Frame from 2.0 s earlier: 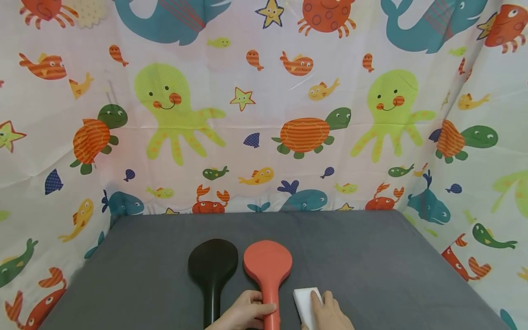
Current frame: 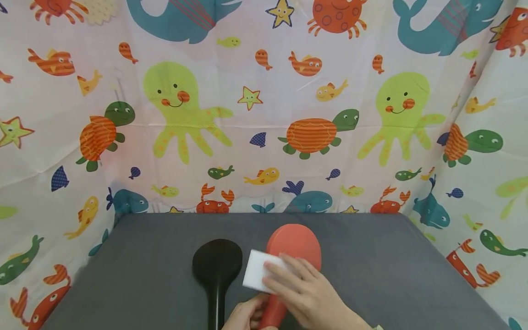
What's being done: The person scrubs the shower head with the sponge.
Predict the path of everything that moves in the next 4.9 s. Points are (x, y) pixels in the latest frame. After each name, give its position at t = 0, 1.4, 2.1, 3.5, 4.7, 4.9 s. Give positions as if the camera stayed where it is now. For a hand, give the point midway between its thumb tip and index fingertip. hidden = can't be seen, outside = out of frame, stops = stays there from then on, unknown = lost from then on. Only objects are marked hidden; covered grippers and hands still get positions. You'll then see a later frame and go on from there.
coral red shower head: (292, 252) (273, 270) (275, 257) (266, 256) (274, 261) (274, 260)
white sponge: (266, 273) (290, 254) (279, 285) (282, 269) (310, 245) (298, 267)
left hand: (279, 311) (276, 293) (275, 291) (270, 292) (274, 300) (273, 299)
right hand: (275, 282) (296, 267) (291, 287) (290, 275) (310, 255) (303, 273)

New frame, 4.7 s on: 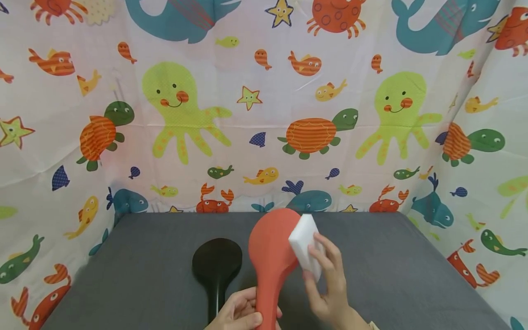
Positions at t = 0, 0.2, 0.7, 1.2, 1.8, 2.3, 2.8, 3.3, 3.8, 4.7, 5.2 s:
coral red shower head: (272, 261) (272, 260) (281, 269) (288, 275) (280, 265) (287, 280) (286, 273) (284, 271) (275, 277) (273, 272) (280, 269)
white sponge: (307, 246) (295, 267) (319, 220) (323, 225) (329, 244) (314, 239) (319, 235) (319, 234) (284, 254) (288, 249) (313, 231)
left hand: (271, 300) (270, 299) (272, 303) (274, 304) (270, 295) (266, 299) (265, 295) (263, 292) (260, 291) (256, 289) (262, 290)
right hand: (307, 255) (301, 274) (325, 222) (330, 226) (333, 238) (318, 236) (321, 237) (318, 238) (288, 270) (287, 270) (312, 241)

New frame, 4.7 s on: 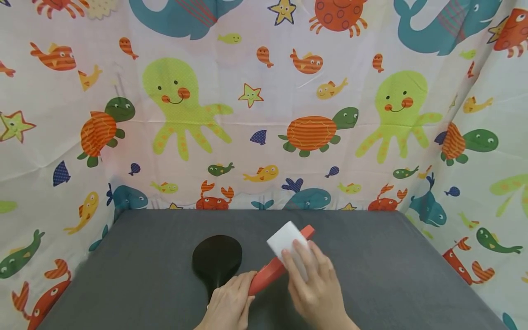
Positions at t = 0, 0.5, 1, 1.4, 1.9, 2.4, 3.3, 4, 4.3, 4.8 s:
coral red shower head: (274, 269) (280, 266) (281, 253) (279, 253) (275, 275) (274, 264) (272, 277) (273, 261) (273, 276) (272, 261)
white sponge: (290, 246) (314, 228) (310, 267) (302, 262) (277, 251) (294, 253) (278, 261) (293, 257) (273, 246) (295, 249)
left hand: (257, 285) (263, 286) (270, 281) (272, 286) (280, 299) (278, 296) (276, 292) (275, 289) (280, 296) (274, 287)
right hand: (288, 267) (314, 238) (317, 245) (308, 251) (282, 261) (294, 257) (281, 267) (292, 262) (277, 255) (294, 253)

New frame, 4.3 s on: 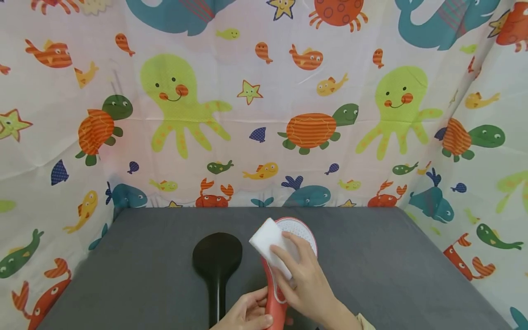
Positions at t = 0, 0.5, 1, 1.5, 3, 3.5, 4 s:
coral red shower head: (274, 275) (273, 260) (267, 255) (266, 253) (248, 249) (259, 252) (253, 250)
white sponge: (273, 246) (295, 248) (271, 305) (269, 291) (258, 313) (274, 276) (264, 324)
left hand: (281, 295) (274, 286) (266, 281) (264, 279) (256, 267) (261, 275) (256, 266)
right hand: (278, 254) (295, 252) (272, 311) (270, 301) (262, 320) (275, 288) (269, 329)

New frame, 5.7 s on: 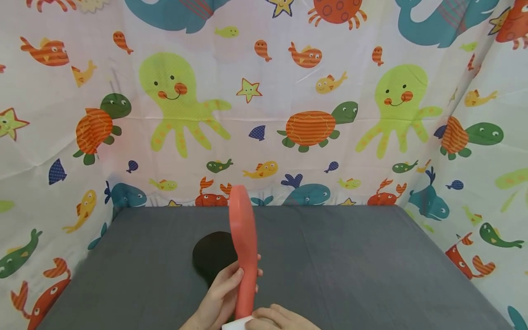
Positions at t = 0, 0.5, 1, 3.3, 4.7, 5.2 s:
white sponge: (239, 324) (274, 258) (248, 312) (248, 314) (259, 319) (274, 252)
left hand: (254, 261) (260, 272) (255, 265) (255, 267) (246, 256) (252, 264)
right hand: outside (273, 272) (255, 318) (254, 324) (267, 324) (273, 263)

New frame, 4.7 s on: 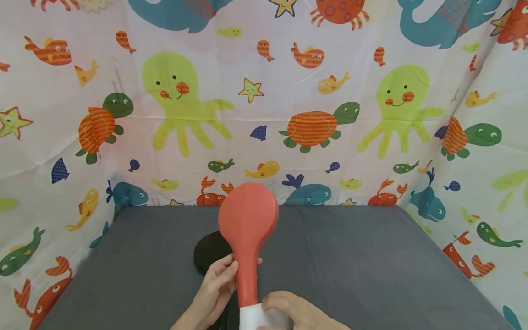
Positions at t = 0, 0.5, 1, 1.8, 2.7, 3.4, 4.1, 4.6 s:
coral red shower head: (247, 249) (253, 254) (253, 253) (261, 259) (278, 266) stops
white sponge: (262, 318) (276, 252) (273, 285) (279, 319) (311, 296) (310, 298) (310, 303) (309, 299)
left hand: (248, 255) (254, 264) (254, 263) (262, 264) (281, 268) (281, 276) (220, 262) (220, 281)
right hand: (269, 323) (275, 263) (276, 284) (287, 317) (307, 300) (304, 304) (309, 289) (303, 301)

